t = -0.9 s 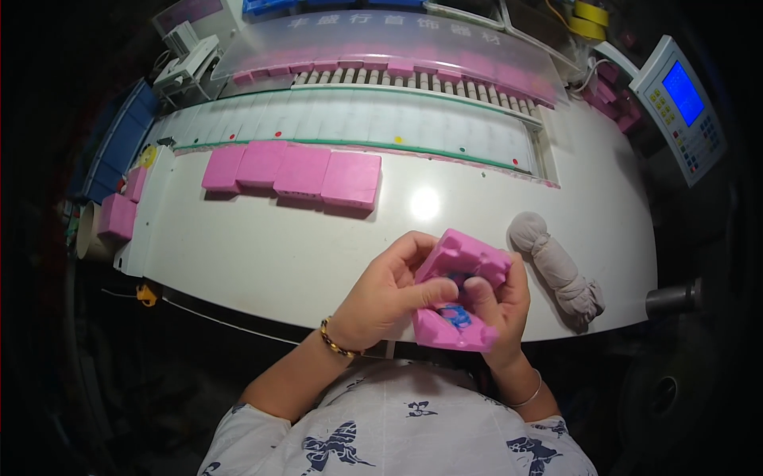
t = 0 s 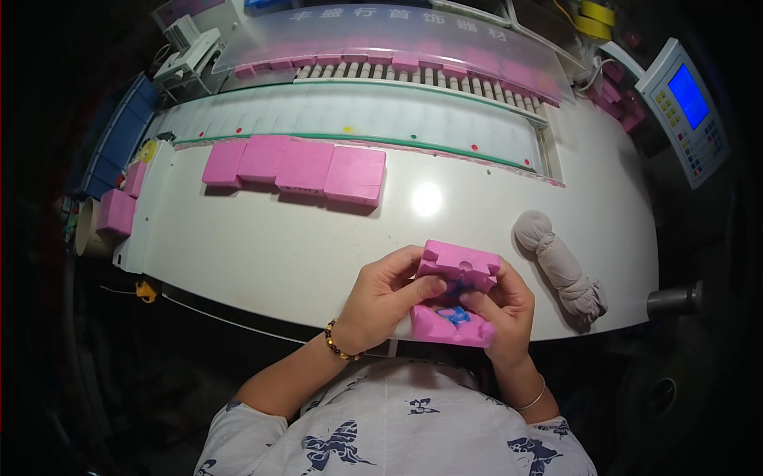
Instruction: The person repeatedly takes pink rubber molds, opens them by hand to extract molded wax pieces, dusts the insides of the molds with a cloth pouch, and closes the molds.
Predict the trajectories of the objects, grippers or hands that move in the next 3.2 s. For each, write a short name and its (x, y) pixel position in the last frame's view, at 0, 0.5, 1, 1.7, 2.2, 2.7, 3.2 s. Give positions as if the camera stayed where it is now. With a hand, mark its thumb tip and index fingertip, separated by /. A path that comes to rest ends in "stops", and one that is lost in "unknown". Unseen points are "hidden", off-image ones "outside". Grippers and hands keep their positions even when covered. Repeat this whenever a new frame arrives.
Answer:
pink rubber mold: (455, 293) (457, 297) (460, 303) (451, 289) (459, 287) (451, 273) (481, 246)
left hand: (441, 284)/(448, 259) (436, 290)/(445, 266) (435, 293)/(439, 258) (422, 278)/(426, 248) (422, 291)/(445, 267) (449, 284)/(441, 245) (454, 292)/(444, 243)
right hand: (461, 295)/(468, 267) (464, 293)/(470, 266) (470, 293)/(472, 263) (467, 321)/(497, 292) (477, 313)/(506, 282) (463, 304)/(503, 240) (498, 260)/(478, 236)

